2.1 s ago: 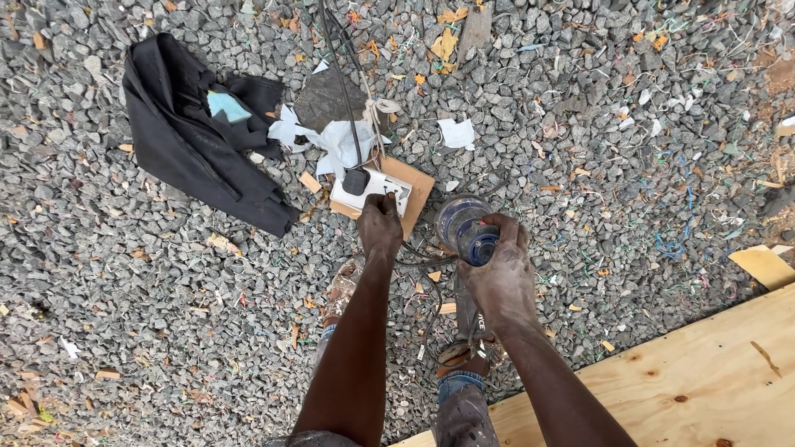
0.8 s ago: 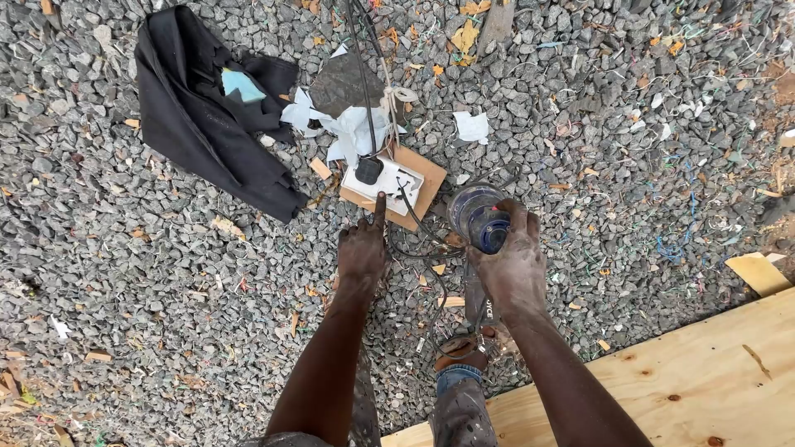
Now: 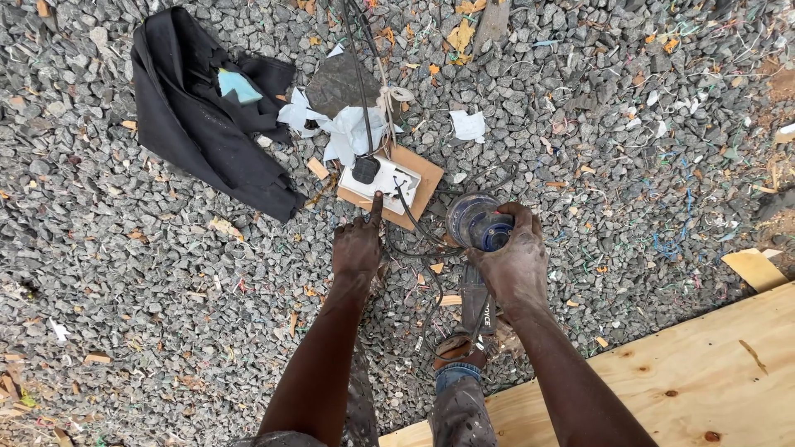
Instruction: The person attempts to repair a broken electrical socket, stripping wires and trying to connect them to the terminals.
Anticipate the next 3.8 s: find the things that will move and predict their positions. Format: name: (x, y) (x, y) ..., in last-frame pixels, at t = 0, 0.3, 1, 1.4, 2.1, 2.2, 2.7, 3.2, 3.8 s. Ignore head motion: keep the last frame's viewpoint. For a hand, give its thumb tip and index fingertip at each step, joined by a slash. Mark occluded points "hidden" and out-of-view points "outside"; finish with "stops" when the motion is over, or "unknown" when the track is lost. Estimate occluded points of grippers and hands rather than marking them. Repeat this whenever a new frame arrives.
sander power cord with bare wire ends: (407, 211) (407, 211) (407, 211) (407, 211) (407, 211) (407, 211) (407, 211) (415, 220) (405, 237)
left hand: (374, 242)/(378, 198) (382, 233)/(379, 198) (367, 207)/(368, 165) (368, 203)/(370, 164) (370, 214)/(365, 179) (368, 214)/(363, 185) (372, 209)/(367, 181) (393, 186)/(409, 196) (397, 181)/(398, 189)
right hand: (476, 250)/(503, 210) (476, 256)/(502, 214) (477, 254)/(506, 208) (476, 250)/(502, 206) (473, 252)/(495, 205) (474, 252)/(492, 207) (473, 257)/(504, 216) (475, 256)/(516, 208) (481, 255)/(520, 208)

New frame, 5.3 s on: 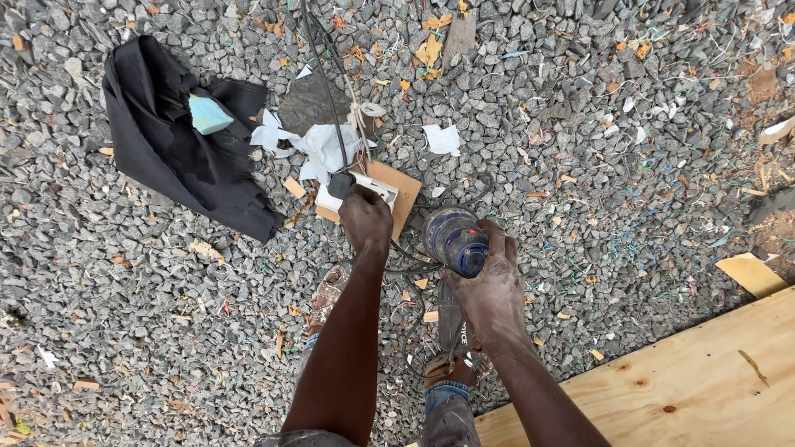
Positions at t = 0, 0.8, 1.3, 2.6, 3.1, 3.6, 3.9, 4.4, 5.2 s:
blue orbital sander: (457, 242) (448, 241) (448, 241) (479, 244) (485, 255) (479, 258) (468, 236) (464, 232) (474, 220)
sander power cord with bare wire ends: (396, 247) (383, 225) (383, 225) (383, 225) (383, 225) (383, 225) (390, 220) (395, 245) (397, 254)
left hand: (374, 195)/(376, 198) (362, 242)/(358, 204) (351, 242)/(337, 218) (474, 246)/(471, 226) (483, 259)/(476, 235) (430, 243)/(431, 233) (379, 207)/(379, 214) (372, 194)/(382, 200) (373, 192)/(380, 203)
right hand: (449, 270)/(481, 221) (441, 269)/(469, 224) (442, 269)/(469, 226) (469, 254)/(481, 225) (482, 265)/(494, 234) (474, 284)/(500, 239) (461, 267)/(493, 223) (460, 262)/(487, 215) (469, 252)/(496, 209)

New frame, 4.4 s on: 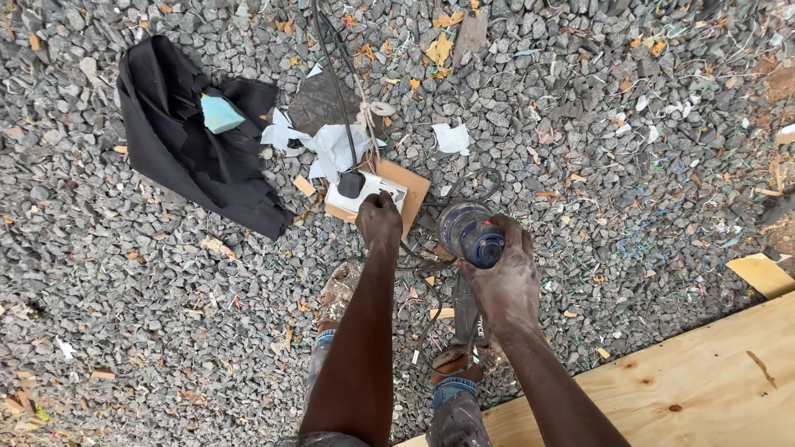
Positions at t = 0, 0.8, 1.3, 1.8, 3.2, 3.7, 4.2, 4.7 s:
blue orbital sander: (473, 236) (482, 224) (489, 227) (484, 231) (481, 240) (479, 242) (463, 254) (447, 246)
sander power cord with bare wire ends: (404, 246) (406, 254) (403, 253) (407, 250) (403, 248) (408, 253) (392, 229) (402, 246)
left hand: (381, 194)/(391, 200) (382, 193)/(390, 203) (379, 195)/(390, 204) (386, 200)/(384, 204) (392, 211)/(388, 204) (405, 232)/(387, 204) (394, 249)/(367, 237) (412, 222)/(383, 201)
right hand: (468, 265)/(496, 219) (477, 255)/(505, 213) (483, 259)/(510, 213) (482, 263)/(505, 216) (478, 275)/(503, 226) (472, 280)/(500, 229) (454, 285)/(482, 238) (444, 277)/(463, 231)

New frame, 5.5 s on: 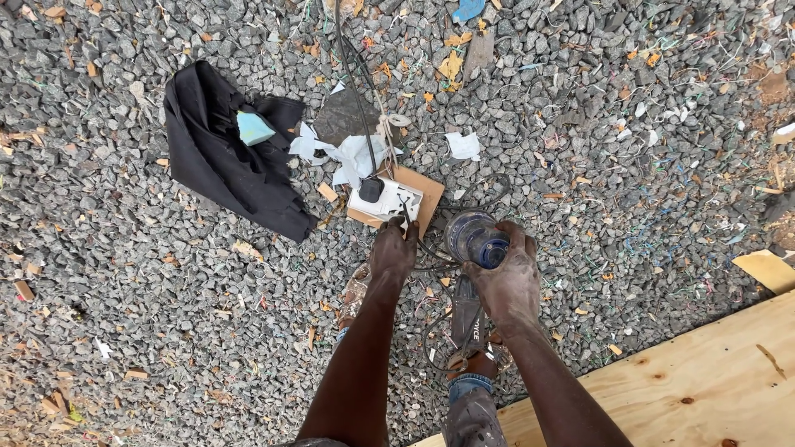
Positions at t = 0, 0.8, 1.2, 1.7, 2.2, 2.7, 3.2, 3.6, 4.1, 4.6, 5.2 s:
blue orbital sander: (477, 241) (520, 230) (556, 236) (549, 229) (552, 239) stops
black plug with cable: (370, 190) (370, 190) (370, 190) (370, 190) (374, 189) (371, 198) (251, 171) (248, 164) stops
sander power cord with bare wire ends: (407, 220) (415, 214) (418, 216) (428, 217) (428, 217) (428, 217) (428, 217) (393, 221) (389, 203) (342, 256) (361, 268)
white double socket on wooden board: (391, 200) (391, 200) (391, 200) (391, 200) (395, 183) (392, 184) (380, 200) (384, 197) (375, 191) (368, 191) (368, 191)
left hand: (418, 225)/(407, 226) (426, 224)/(414, 224) (425, 223)/(414, 223) (378, 221)/(361, 210) (385, 197)/(361, 188) (382, 207)/(362, 200) (316, 189)/(301, 191) (393, 201)/(397, 206) (397, 199)/(401, 205) (367, 260)/(374, 263) (361, 253)/(359, 245)
right hand: (470, 264)/(498, 224) (516, 255)/(548, 221) (549, 257)/(585, 228) (544, 257)/(568, 221) (389, 217)/(392, 182) (394, 215)/(381, 187) (381, 217)/(413, 186) (418, 226)/(419, 200) (406, 203)/(397, 195) (363, 265)/(368, 260) (389, 271)/(396, 267)

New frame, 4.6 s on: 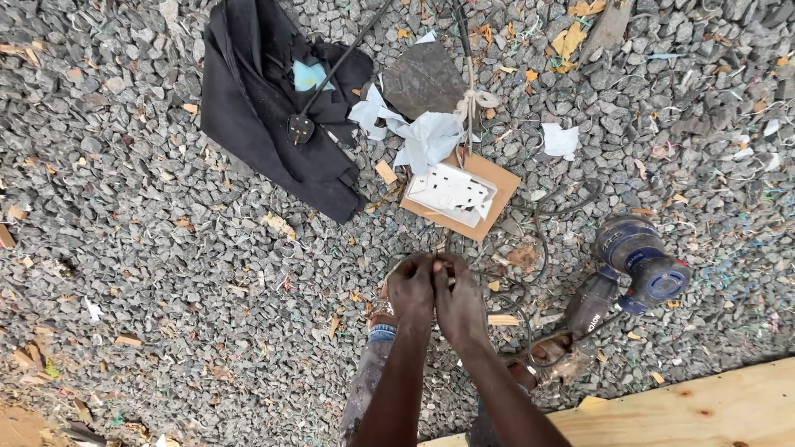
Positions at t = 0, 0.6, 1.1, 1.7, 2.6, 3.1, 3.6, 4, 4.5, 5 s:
sander power cord with bare wire ends: (436, 258) (463, 277) (460, 215) (451, 188) (449, 194) (434, 181) (435, 172) (429, 176) (438, 182) (456, 183)
left hand: (434, 257)/(438, 260) (431, 249)/(426, 237) (424, 217)/(421, 217) (435, 195)/(436, 192) (440, 184)/(441, 185) (439, 184)/(439, 183) (440, 179)/(440, 183) (435, 182)/(436, 186) (436, 184)/(435, 184) (433, 218)/(438, 196)
right hand: (437, 264)/(436, 256) (466, 274)/(471, 270) (456, 218)/(457, 217) (460, 191)/(462, 194) (450, 178)/(449, 188) (442, 168)/(440, 183) (441, 157)/(438, 173) (433, 165)/(434, 176) (442, 175)/(439, 186) (460, 181)/(456, 188)

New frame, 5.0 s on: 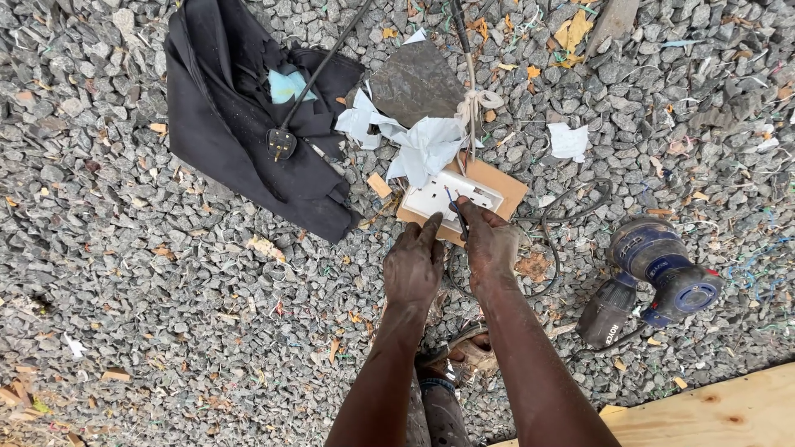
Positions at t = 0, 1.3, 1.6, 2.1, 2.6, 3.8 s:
sander power cord with bare wire ends: (458, 214) (442, 224) (444, 226) (450, 228) (446, 207) (442, 200)
worn sandpaper sheet with torn white paper: (417, 120) (417, 120) (417, 120) (317, 90) (102, 142) (102, 142)
left hand: (432, 242)/(436, 217) (443, 215)/(445, 211) (443, 215)/(446, 212) (272, 99)/(265, 89) (411, 192)/(403, 168) (432, 203)/(431, 201)
right hand: (460, 201)/(456, 208) (448, 231)/(447, 233) (453, 232)/(453, 234) (457, 227)/(459, 230) (457, 211)/(452, 217) (452, 198)/(449, 208)

